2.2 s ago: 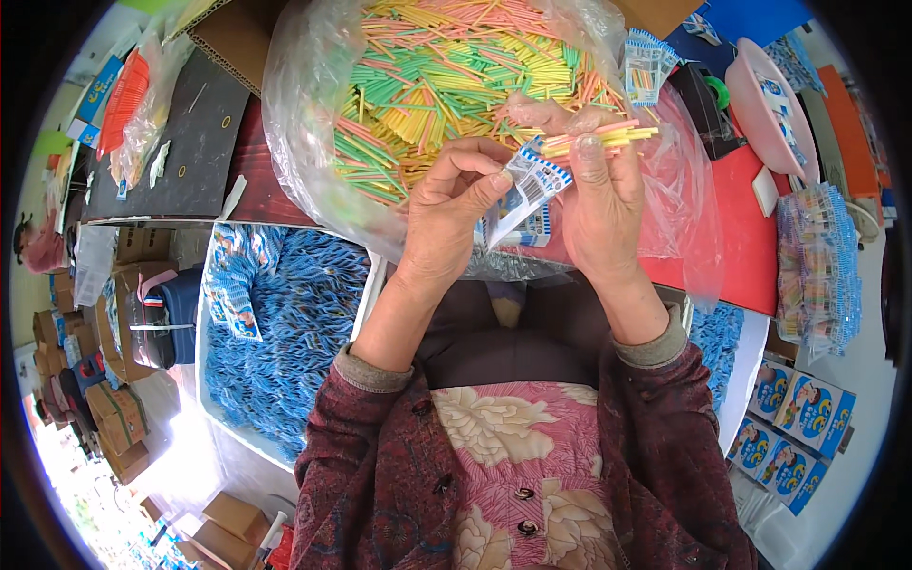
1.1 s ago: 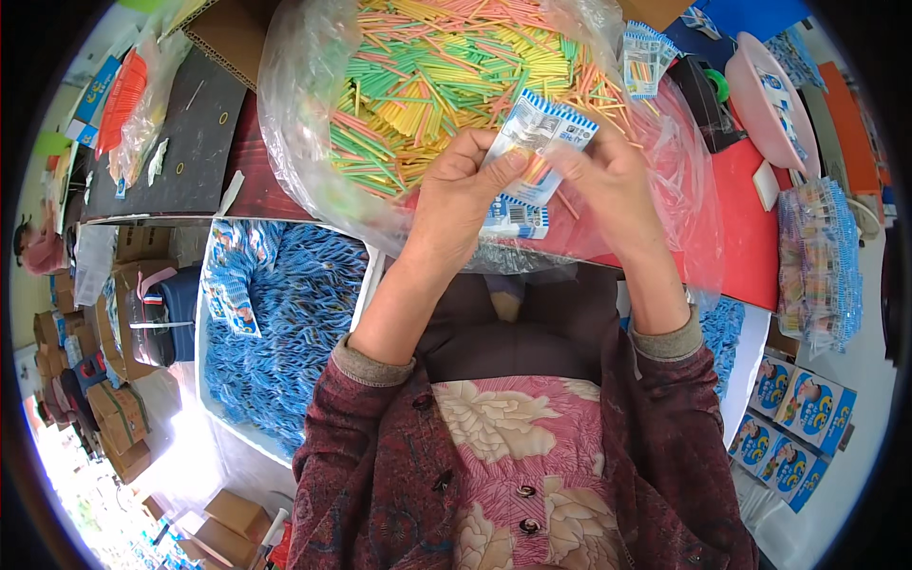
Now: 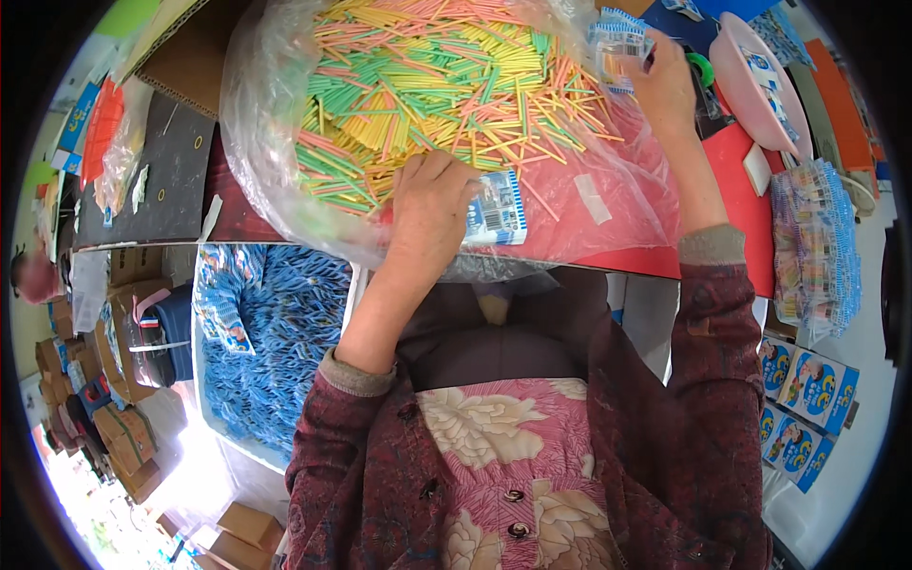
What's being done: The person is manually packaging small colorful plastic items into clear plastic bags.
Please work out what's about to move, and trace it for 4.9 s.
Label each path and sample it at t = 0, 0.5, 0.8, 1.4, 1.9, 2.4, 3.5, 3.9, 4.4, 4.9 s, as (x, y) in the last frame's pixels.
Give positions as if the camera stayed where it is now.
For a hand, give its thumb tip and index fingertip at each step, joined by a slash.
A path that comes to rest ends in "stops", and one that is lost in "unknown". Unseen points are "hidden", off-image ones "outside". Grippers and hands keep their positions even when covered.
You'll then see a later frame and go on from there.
blue and white clear plastic packet: (490, 205) (484, 200) (485, 206) (496, 227) (498, 217) (497, 213) (499, 213) (494, 208) (447, 152) (462, 132)
bunch of colorful plastic straws: hidden hidden hidden hidden hidden hidden hidden (531, 62) (556, 66) (531, 88)
left hand: (474, 193)/(473, 178) (475, 201)/(471, 178) (478, 190)/(472, 166) (488, 202)/(489, 193) (488, 207)/(482, 200) (485, 202)/(480, 196) (486, 204)/(480, 198) (480, 201)/(474, 197) (441, 141)/(456, 131) (452, 130)/(474, 110)
right hand: (627, 51)/(643, 35) (508, 196)/(502, 172) (511, 179)/(505, 161) (510, 192)/(514, 190) (518, 95)/(546, 101) (526, 92)/(531, 82) (515, 98)/(512, 82) (524, 69)/(525, 64) (543, 46)/(531, 42) (521, 87)/(504, 79)

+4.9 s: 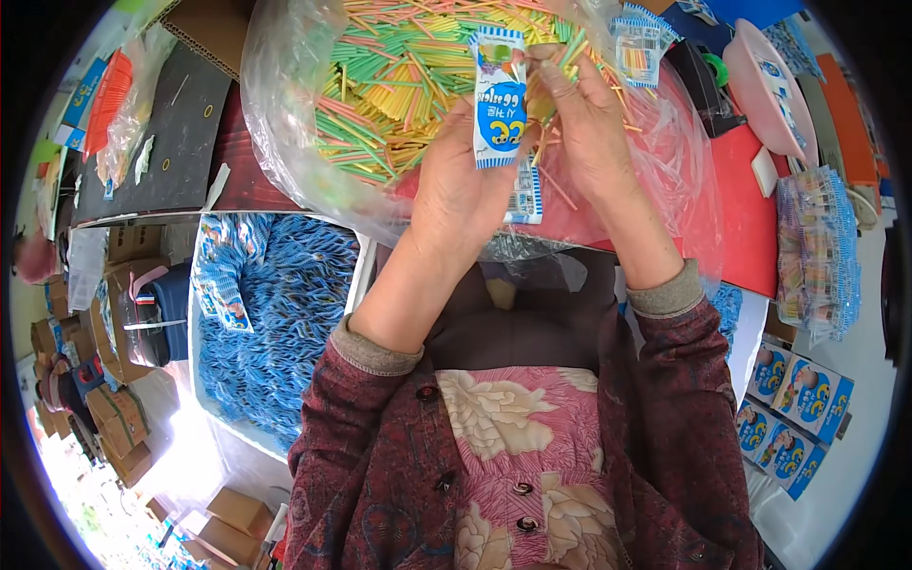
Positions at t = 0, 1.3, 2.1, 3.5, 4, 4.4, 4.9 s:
blue and white clear plastic packet: (499, 97) (521, 149) (516, 144) (533, 137) (526, 115) (507, 124) (654, 55)
bunch of colorful plastic straws: (559, 68) (594, 67) (583, 98) (528, 137) (519, 127) (510, 136) (649, 60)
left hand: (480, 102)/(503, 85) (502, 151)/(493, 141) (496, 144)/(487, 139) (500, 125)/(504, 126) (503, 127)/(505, 109) (504, 131)/(505, 118) (490, 180)/(490, 154)
right hand: (550, 67)/(532, 58) (626, 52)/(580, 33) (594, 95)/(564, 82) (582, 35)/(532, 31) (531, 107)/(528, 72) (531, 131)/(527, 92) (656, 63)/(651, 51)

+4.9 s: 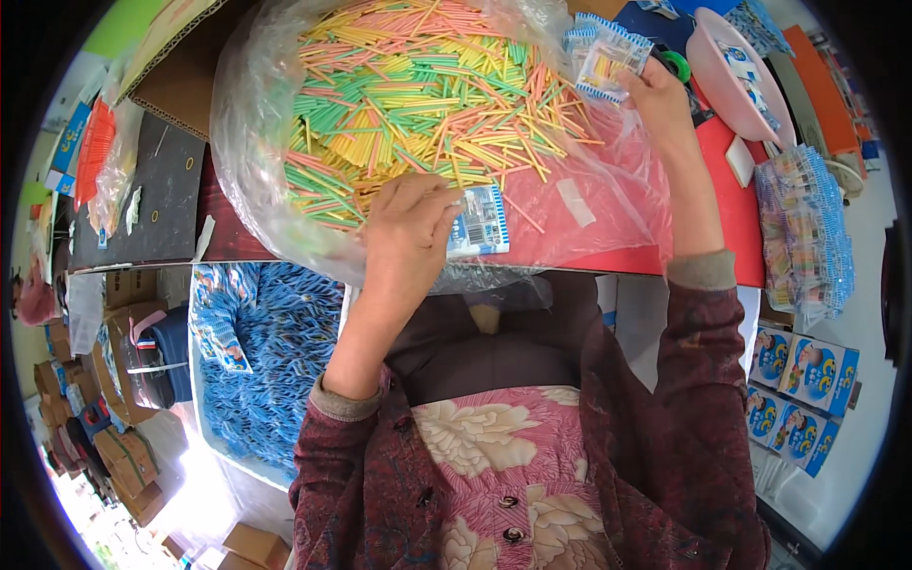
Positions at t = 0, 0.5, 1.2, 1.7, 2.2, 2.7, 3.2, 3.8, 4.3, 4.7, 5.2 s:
blue and white clear plastic packet: (611, 64) (598, 63) (579, 71) stops
blue and white clear plastic packet: (476, 221) (475, 213) (472, 209) (476, 217) (483, 220) (483, 220) (481, 222) (470, 202) (456, 194) (453, 191) (462, 195)
bunch of colorful plastic straws: hidden hidden hidden hidden hidden hidden hidden (525, 87) (556, 95) (563, 109) (511, 127)
left hand: (457, 214)/(454, 190) (462, 204)/(458, 190) (461, 204)/(451, 192) (472, 201)/(467, 193) (465, 210)/(459, 205) (468, 211)/(460, 208) (467, 211)/(460, 210) (452, 201)/(450, 194) (435, 188)/(431, 180) (431, 186)/(426, 177) (440, 185)/(436, 178)
right hand: (614, 72)/(609, 60) (606, 63)/(624, 49) (498, 188)/(494, 161) (494, 185)/(498, 185) (510, 128)/(506, 109) (499, 139)/(488, 113) (500, 132)/(486, 117) (509, 97)/(503, 90) (554, 77)/(522, 78) (571, 99)/(534, 97) (507, 117)/(468, 119)

